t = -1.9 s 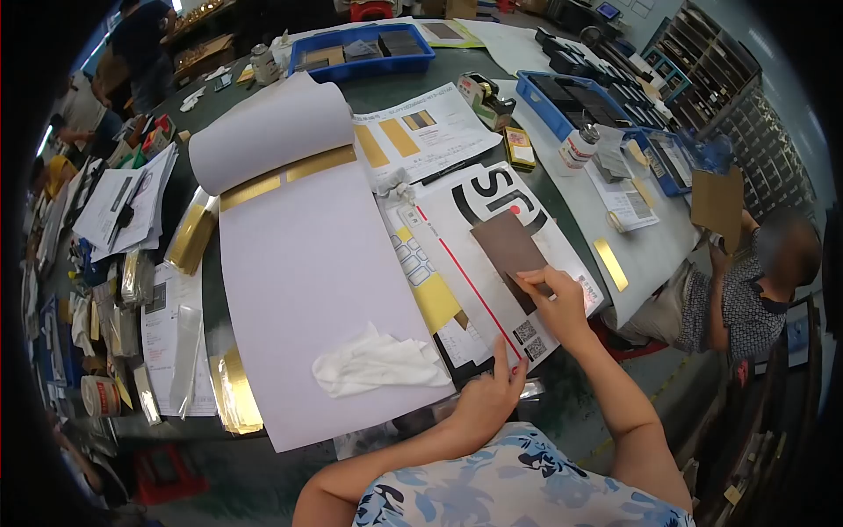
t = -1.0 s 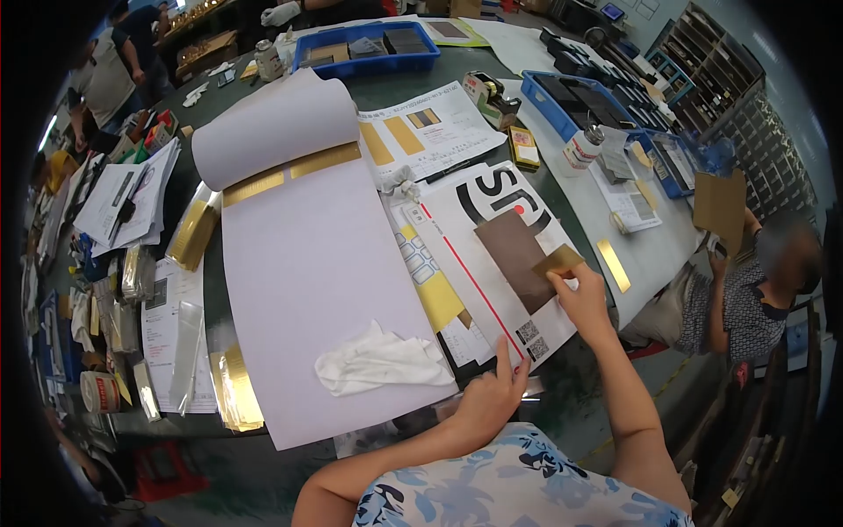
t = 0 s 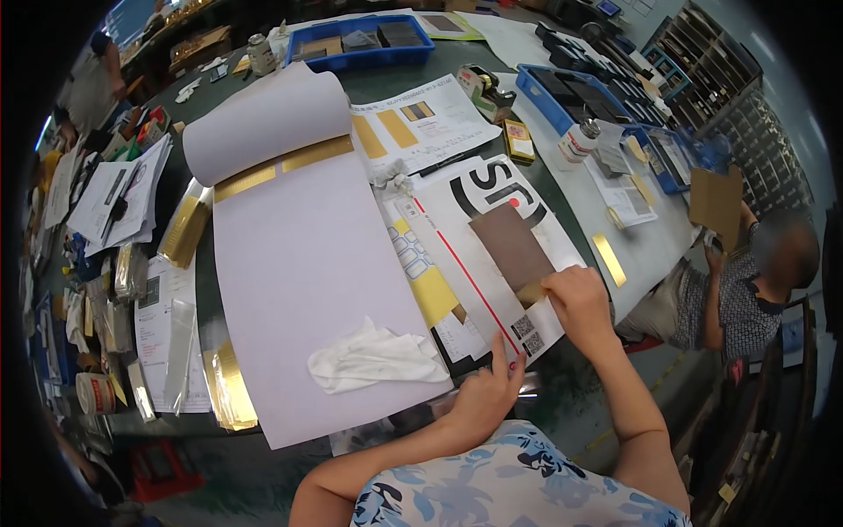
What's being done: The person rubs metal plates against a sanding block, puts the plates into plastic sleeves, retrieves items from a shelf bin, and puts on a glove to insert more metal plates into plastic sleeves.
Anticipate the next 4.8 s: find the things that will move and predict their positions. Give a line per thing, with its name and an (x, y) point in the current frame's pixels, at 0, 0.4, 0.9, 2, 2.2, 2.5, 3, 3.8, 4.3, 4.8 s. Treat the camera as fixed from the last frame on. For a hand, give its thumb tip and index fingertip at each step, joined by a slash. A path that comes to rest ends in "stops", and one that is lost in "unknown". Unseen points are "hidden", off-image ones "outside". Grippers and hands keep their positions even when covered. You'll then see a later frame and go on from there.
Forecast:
gold metal plate: (533, 292) (554, 256) (535, 284) (456, 317) (461, 327) (468, 349) (469, 355) (401, 304) (376, 309) (388, 291)
bunch of clear plastic sleeves: (526, 387) (525, 385) (526, 386) (346, 348) (357, 353) (367, 349) (379, 365) (312, 359) (296, 359) (268, 352)
left hand: (503, 379)/(519, 354) (500, 380)/(517, 354) (501, 381)/(517, 354) (395, 340)/(389, 330) (400, 344)/(397, 336) (394, 339)/(407, 359) (412, 368)/(415, 373) (336, 357)/(360, 362) (325, 358)/(330, 362) (305, 358)/(318, 361)
right hand: (551, 291)/(551, 288) (548, 263)/(545, 255) (535, 279)/(531, 266) (525, 309)/(501, 310) (526, 310)/(511, 323) (530, 330)/(524, 342) (523, 313)/(509, 340) (394, 336)/(391, 313) (401, 300)/(402, 297) (417, 288)/(422, 263)

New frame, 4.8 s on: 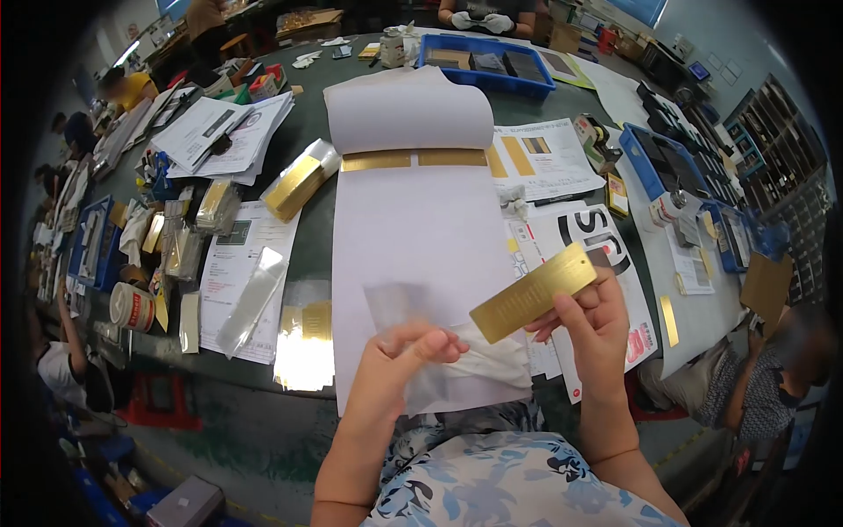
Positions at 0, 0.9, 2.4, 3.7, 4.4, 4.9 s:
gold metal plate: (532, 292) (430, 372) hidden hidden hidden hidden
gold metal plate: (452, 157) (452, 157) (439, 305) (485, 296) (487, 335) (396, 385)
bunch of clear plastic sleeves: (402, 320) (393, 346) (335, 327) (367, 332) (393, 363) (356, 341)
left hand: (443, 333)/(446, 339) (440, 372)/(426, 353) (365, 328)/(358, 315) (396, 332)/(409, 328) (441, 372)/(437, 368) (400, 360)/(384, 339)
right hand: (559, 296)/(563, 277) (471, 371)/(457, 329) (463, 284)/(461, 288) (544, 286)/(532, 269) (541, 305)/(526, 280) (440, 378)/(409, 351)

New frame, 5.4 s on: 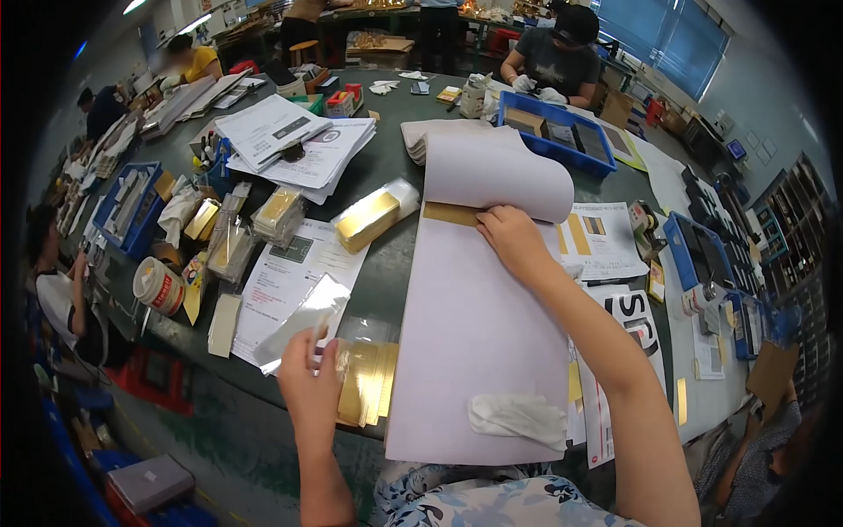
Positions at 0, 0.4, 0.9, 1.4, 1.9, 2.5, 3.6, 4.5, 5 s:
gold metal plate: (454, 215) (450, 316) (521, 400) (523, 400) (582, 362) (553, 396) (427, 382) (417, 418) (538, 432)
bunch of clear plastic sleeves: (319, 341) (331, 368) (425, 392) (413, 388) (434, 400) (470, 415) (333, 363) (395, 414) (599, 408)
left hand: (337, 348)/(325, 332) (374, 368)/(366, 346) (476, 402)/(470, 396) (456, 398)/(457, 396) (469, 419)/(461, 413) (499, 442)/(499, 428) (347, 379)/(326, 389) (382, 424)/(378, 398) (565, 450)/(564, 443)
right hand: (483, 230)/(485, 219) (498, 293)/(494, 293) (487, 422)/(470, 394) (571, 402)/(566, 386) (633, 347)/(631, 321) (603, 366)/(606, 334) (464, 346)/(464, 292) (472, 378)/(463, 381) (510, 405)/(490, 423)

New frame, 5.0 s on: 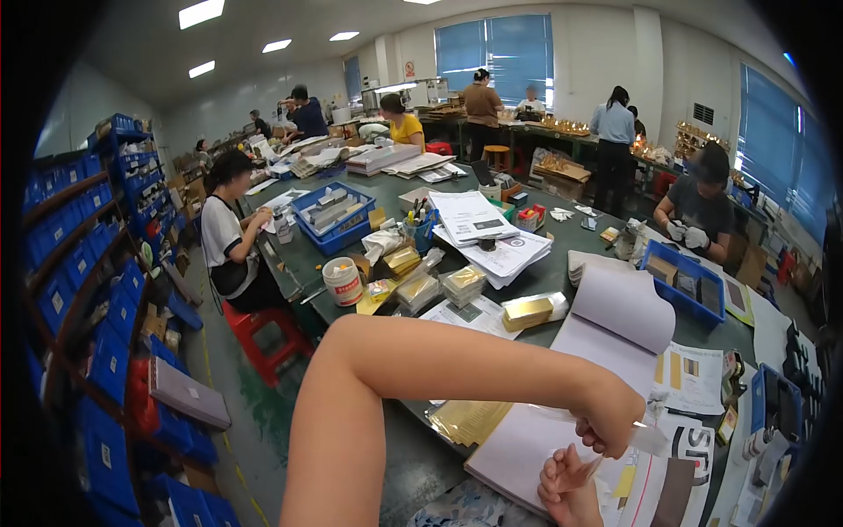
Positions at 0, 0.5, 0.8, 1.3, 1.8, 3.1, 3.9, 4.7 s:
gold metal plate: (589, 469) (600, 475) (595, 463) (584, 471) (607, 459) (650, 461) (673, 487) (674, 469)
bunch of clear plastic sleeves: (635, 433) (658, 420) (586, 405) (560, 449) (556, 458) (548, 499) outside outside
left hand: (605, 457)/(606, 457) (624, 446)/(615, 440) (557, 432)/(561, 419) (547, 472)/(548, 464) (575, 463)/(556, 480) (585, 489)/(580, 498) outside outside
right hand: (577, 446)/(559, 455) (603, 461)/(587, 462) (618, 458)/(609, 451) (629, 443)/(620, 437) (599, 464)/(606, 433) (668, 479)/(669, 467) (673, 502)/(675, 499) (674, 483)/(673, 484)

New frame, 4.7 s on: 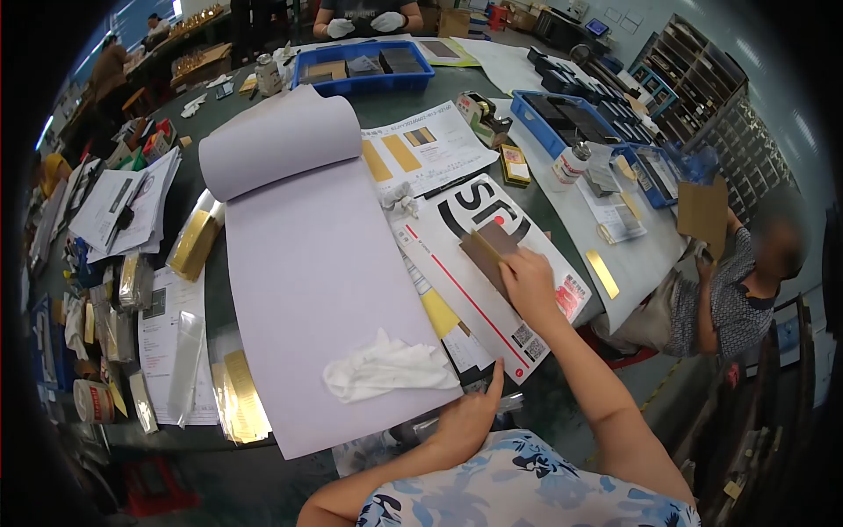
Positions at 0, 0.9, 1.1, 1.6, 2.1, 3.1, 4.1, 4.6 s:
gold metal plate: (491, 252) (427, 376) (481, 362) (413, 406) (376, 378) (426, 349) (340, 425) (338, 437)
bunch of clear plastic sleeves: (501, 407) (378, 429) (355, 417) (329, 439) (320, 434) (260, 435) (293, 431) (302, 430)
white cloth glove: (387, 369) (365, 382) (343, 396) (343, 396) (343, 396) (343, 396) hidden hidden
left hand: (480, 408)/(496, 360) (371, 426)/(351, 382) (362, 417)/(354, 394) (369, 430)/(367, 430) (346, 417)/(352, 430) (299, 422)/(294, 409) (316, 432)/(317, 413) (321, 441)/(315, 428)
right hand: (505, 265)/(506, 265) (477, 387)/(447, 376) (518, 373)/(501, 358) (452, 411)/(437, 413) (399, 376)/(398, 316) (483, 337)/(494, 297) (379, 413)/(360, 360) (372, 400)/(354, 389)

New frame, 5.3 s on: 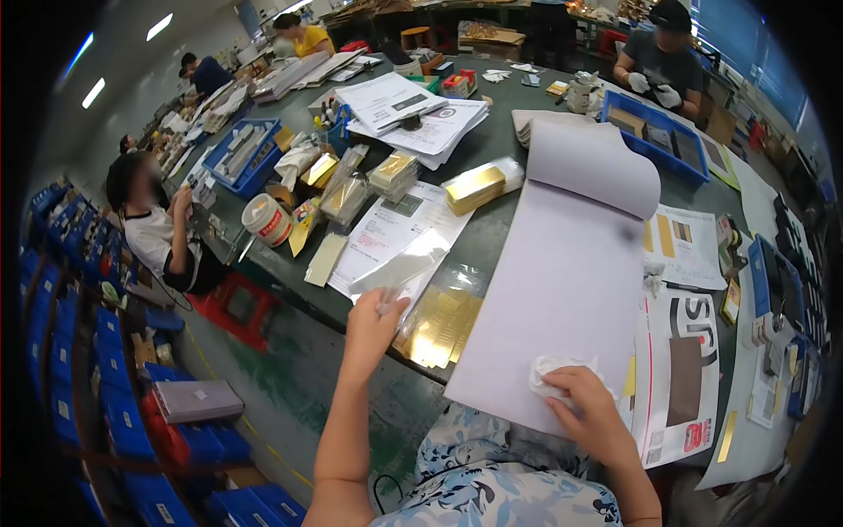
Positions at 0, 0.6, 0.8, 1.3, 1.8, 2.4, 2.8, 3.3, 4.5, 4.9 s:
bunch of clear plastic sleeves: (386, 304) (403, 337) (407, 341) (427, 344) (427, 329) (417, 338) (389, 330) (400, 337) (433, 327) (435, 317)
stack of sleeved gold plates: (440, 325) (438, 336) (446, 341) (457, 342) (455, 345) (442, 318) (431, 322) (429, 320) (459, 307) (456, 298)
left hand: (406, 304)/(392, 305) (416, 351)/(389, 329) (415, 353)/(390, 332) (433, 354)/(420, 342) (431, 339)/(418, 331) (427, 337)/(416, 325) (405, 333)/(392, 318) (411, 327)/(400, 313) (453, 337)/(434, 303) (452, 338)/(439, 308)
right hand: (553, 402)/(553, 378) (450, 313)/(408, 301) (448, 314)/(413, 307) (450, 317)/(437, 312) (466, 324)/(447, 312) (453, 308)/(451, 301) (442, 316)/(437, 305) (447, 315)/(442, 304) (454, 337)/(431, 287) (423, 345)/(410, 302)

